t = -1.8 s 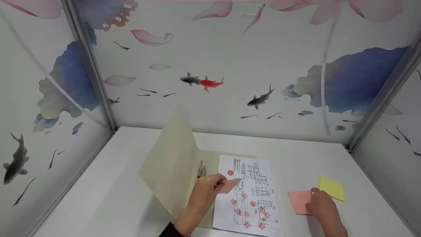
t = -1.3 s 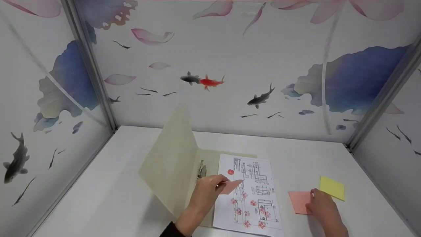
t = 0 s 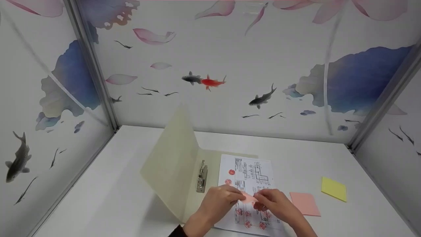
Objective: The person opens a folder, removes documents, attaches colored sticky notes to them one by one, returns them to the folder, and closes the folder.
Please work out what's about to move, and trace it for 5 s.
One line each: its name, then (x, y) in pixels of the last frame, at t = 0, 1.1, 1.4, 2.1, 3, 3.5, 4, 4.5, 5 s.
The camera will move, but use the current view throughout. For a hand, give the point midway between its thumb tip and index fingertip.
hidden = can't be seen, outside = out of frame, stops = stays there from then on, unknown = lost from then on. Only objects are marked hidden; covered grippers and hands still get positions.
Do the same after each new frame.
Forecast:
pink sticky note: (248, 198) (249, 209) (249, 208) (250, 206) (251, 203) stops
right hand: (255, 197) (257, 197) (257, 194) (258, 201) (257, 202) (257, 202) (257, 201) (252, 202) (252, 205)

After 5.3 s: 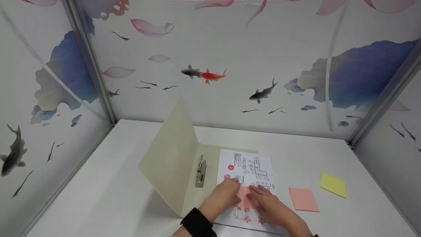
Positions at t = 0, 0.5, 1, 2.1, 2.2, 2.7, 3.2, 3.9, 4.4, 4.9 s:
left hand: (241, 195) (241, 194) (243, 194) (244, 194) (244, 195) (244, 197) (242, 199) (249, 229) (249, 222) (259, 213)
right hand: (250, 198) (251, 198) (252, 199) (256, 198) (257, 198) (259, 198) (262, 200) (265, 203) (272, 199) (283, 187)

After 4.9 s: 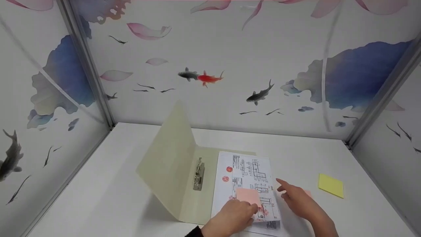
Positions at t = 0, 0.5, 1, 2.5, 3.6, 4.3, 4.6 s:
drawing sheet with red stamps: (245, 186) (244, 185) (243, 184) (214, 176) (211, 179) stops
technical drawing sheet: (268, 228) (268, 228) (266, 215) (262, 199) stops
left hand: (257, 215) (265, 204) (262, 203) (191, 175) (249, 224) (256, 228) (256, 229)
right hand: (281, 189) (281, 191) (273, 203) (279, 206) (279, 208) (276, 205) (280, 198)

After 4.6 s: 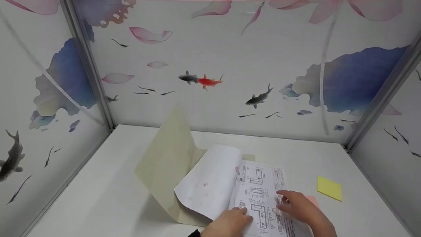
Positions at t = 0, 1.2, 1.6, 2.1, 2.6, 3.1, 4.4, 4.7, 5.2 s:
yellow sticky note pad: (330, 188) (324, 185) (324, 186) (324, 190) (325, 191) (304, 174) (261, 194) (260, 195) (255, 192)
left hand: (255, 231) (254, 227) (254, 228) (254, 227) (254, 228) (254, 220) (264, 205) (263, 199) (257, 191)
right hand: (279, 201) (330, 183) (332, 185) (329, 189) (333, 184) (310, 170) (263, 182) (262, 180) (257, 187)

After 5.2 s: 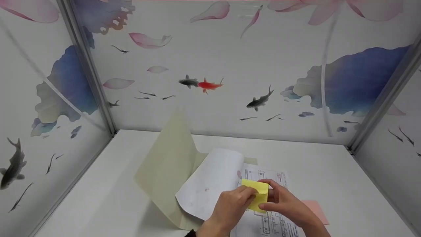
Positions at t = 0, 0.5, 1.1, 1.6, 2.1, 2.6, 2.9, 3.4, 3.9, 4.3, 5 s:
yellow sticky note pad: (257, 197) (257, 198) (255, 199) (253, 200) (255, 198) (257, 196) (259, 195) (283, 183) (302, 179) (307, 178) (317, 184)
yellow sticky note: (255, 188) (256, 187) (248, 188) (243, 186) (239, 181) (234, 178) (229, 175) (230, 174) (237, 180) stops
left hand: (259, 196) (255, 191) (247, 184) (243, 180) (238, 176) (233, 174) (229, 171) (231, 172) (237, 177) (237, 178) (239, 180)
right hand: (259, 191) (259, 189) (257, 190) (257, 190) (259, 189) (261, 188) (265, 187) (289, 178) (308, 174) (316, 174) (329, 179)

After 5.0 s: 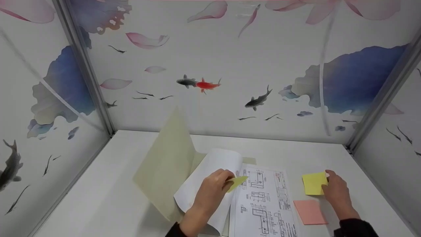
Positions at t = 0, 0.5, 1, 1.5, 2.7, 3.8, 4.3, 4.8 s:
yellow sticky note: (236, 182) (237, 182) (241, 186) (250, 195) (260, 206) (268, 209) stops
left hand: (237, 181) (237, 182) (240, 186) (248, 194) (255, 200) (262, 207) (260, 209) (259, 210)
right hand: (327, 178) (323, 186) (318, 185) (272, 181) (265, 194) (271, 201) (269, 206) (269, 208)

